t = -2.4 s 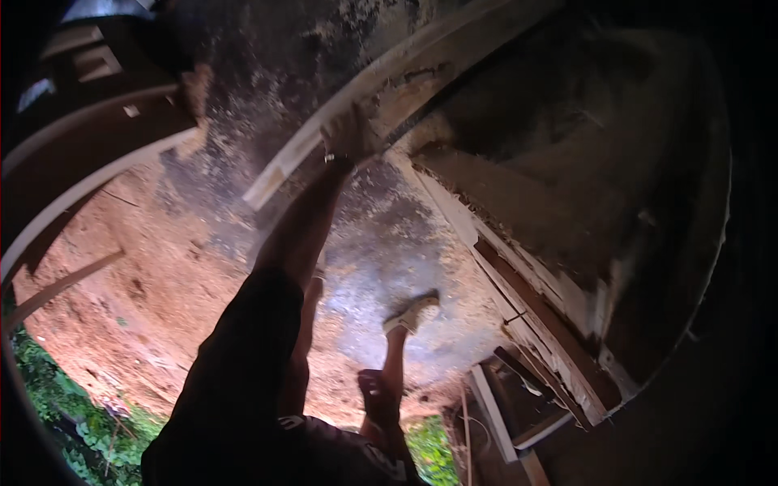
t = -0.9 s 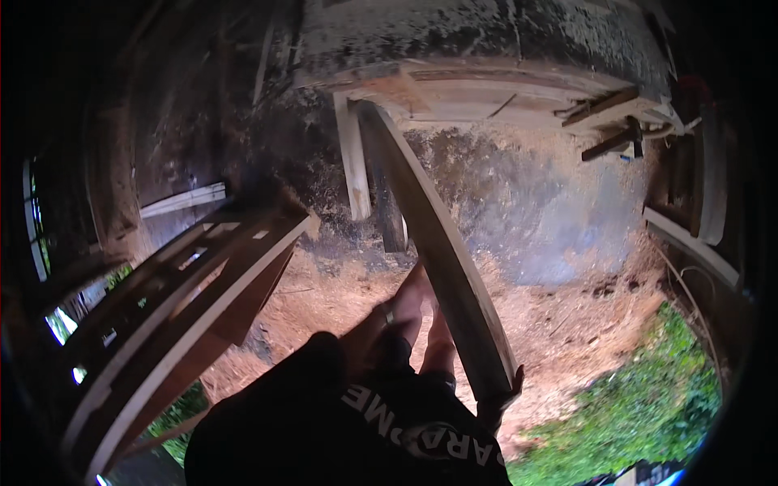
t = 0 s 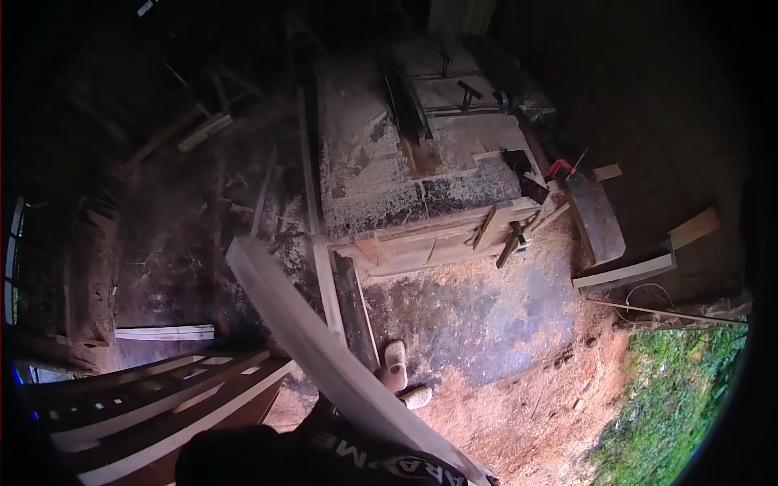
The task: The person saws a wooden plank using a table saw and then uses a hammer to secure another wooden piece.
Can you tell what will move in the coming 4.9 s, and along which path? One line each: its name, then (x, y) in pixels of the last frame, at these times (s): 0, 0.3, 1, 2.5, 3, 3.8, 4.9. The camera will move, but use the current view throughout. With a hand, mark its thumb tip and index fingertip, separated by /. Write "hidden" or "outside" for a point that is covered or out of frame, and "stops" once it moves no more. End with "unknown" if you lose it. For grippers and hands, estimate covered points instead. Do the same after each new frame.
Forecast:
thick pale wooden plank: (343, 371) (366, 314) (411, 273) (423, 263) (435, 276) (426, 323) (420, 308)
left hand: (366, 348)/(375, 351) (375, 337)/(385, 340) (392, 225)/(400, 222) (420, 186)/(393, 184) (430, 206)/(422, 205) (408, 321)/(426, 323) (381, 190)/(357, 178)
right hand: (489, 426)/(481, 420) (488, 433)/(477, 425) (471, 463)/(457, 450) (474, 427)/(457, 416) (482, 440)/(465, 429) (509, 481)/(508, 465) (432, 375)/(447, 365)

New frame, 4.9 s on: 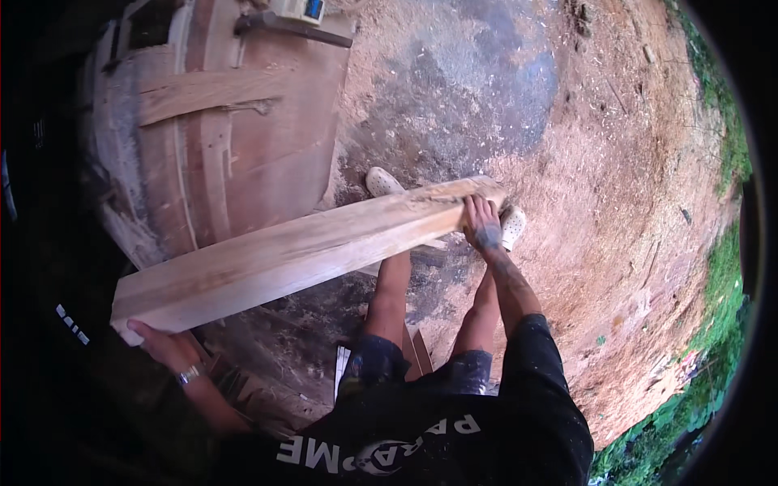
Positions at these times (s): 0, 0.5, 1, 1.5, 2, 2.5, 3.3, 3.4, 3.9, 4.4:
thick pale wooden plank: (322, 247) (256, 254) (261, 228) (246, 220) (216, 223) (213, 223) (219, 218) stops
steel try square: hidden hidden (155, 11) hidden (190, 130) stops
left hand: (134, 319)/(140, 310) (175, 306)/(181, 303) (186, 287)/(177, 294) (204, 313)/(195, 309) (173, 320)/(167, 322) (170, 319)/(161, 326) (176, 317)/(169, 321) stops
right hand: (469, 219)/(468, 193) (381, 143)/(389, 151) (132, 36)/(134, 26) unknown

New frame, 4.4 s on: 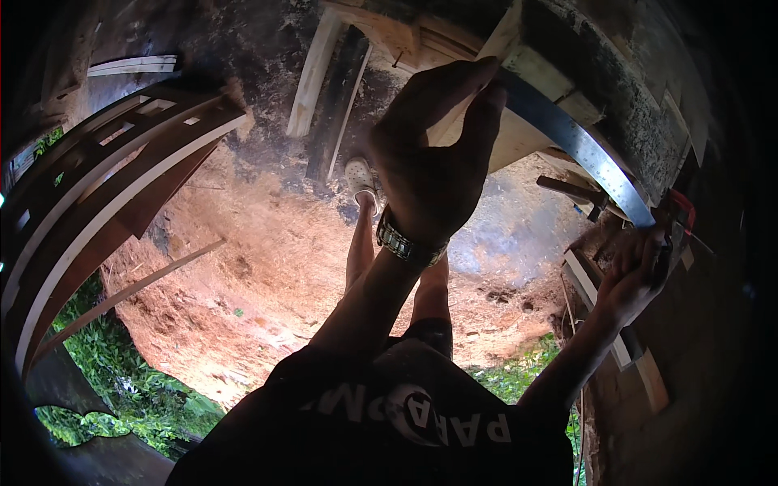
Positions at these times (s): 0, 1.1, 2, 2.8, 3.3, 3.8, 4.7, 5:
thick pale wooden plank: (517, 134) (443, 141) stops
steel try square: (587, 148) (728, 273) (649, 236) (679, 198) (698, 167) stops
claw hammer: (573, 191) (573, 191) (573, 191) hidden hidden (647, 177) hidden outside
left hand: (494, 96)/(488, 70) (393, 82)/(392, 53) (612, 125)/(611, 103) (596, 123)/(597, 112) (633, 103)/(635, 100) (620, 47)/(625, 44) (640, 55)/(637, 45) (647, 57)/(642, 48)
right hand: (659, 227)/(644, 261) (690, 357)/(690, 347) (657, 295)/(643, 292) (714, 207)/(712, 200) (565, 210)/(573, 211) (626, 201)/(611, 195) outside outside

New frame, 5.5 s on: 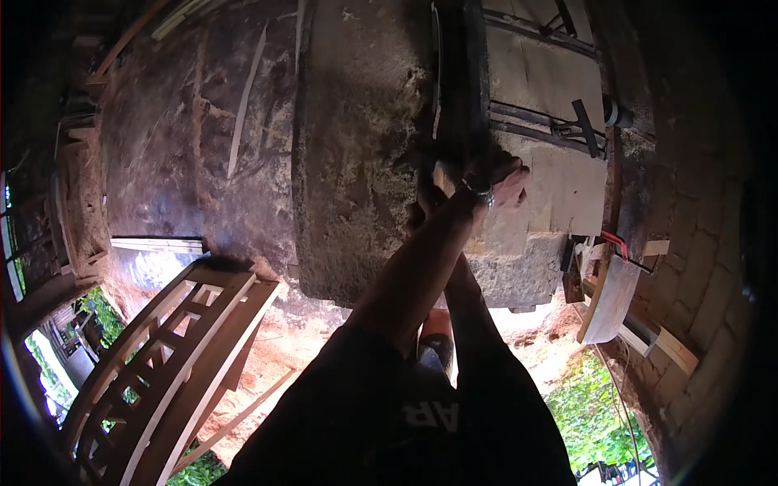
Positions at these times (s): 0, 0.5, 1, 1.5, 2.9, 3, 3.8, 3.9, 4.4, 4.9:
claw hammer: (425, 182) (435, 185) (439, 268) (439, 268) (439, 268) (440, 267) outside outside outside outside
long dark saw fence: (466, 73) (466, 73) (466, 73) (466, 73) (466, 73) (466, 73) (453, 67) (456, 68) (467, 67) (478, 60)
left hand: (513, 194)/(509, 179) (519, 190)/(517, 179) (508, 185)/(500, 178) (525, 194)/(516, 182) (501, 180)/(495, 177) (501, 191)/(497, 188) (501, 193)/(475, 166) (500, 194)/(478, 168) (505, 206)/(487, 180) (504, 202)/(488, 171)
right hand: (428, 191)/(420, 188) (432, 214)/(426, 206) (585, 141)/(592, 130) (577, 108)/(582, 113) (484, 231)/(494, 219) (466, 248)/(482, 233) outside outside outside outside

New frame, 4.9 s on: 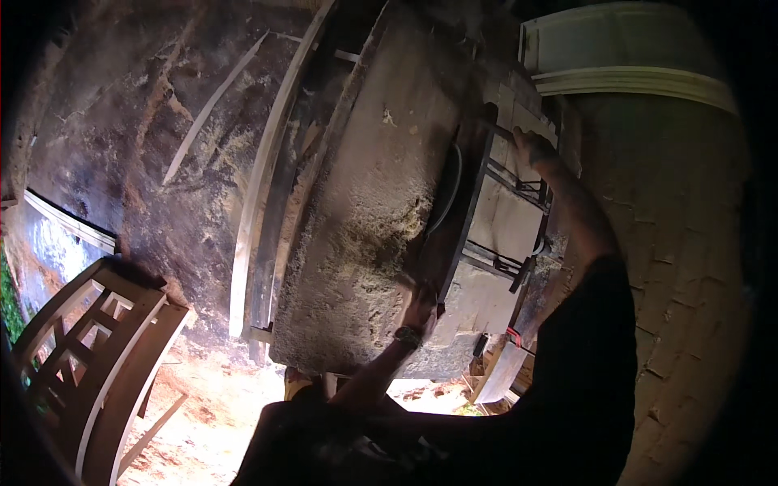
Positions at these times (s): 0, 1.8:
claw hammer: (500, 131) (447, 369)
left hand: (435, 305)/(429, 281) (287, 391)/(287, 386)
right hand: (504, 136)/(505, 119) (430, 347)/(431, 346)

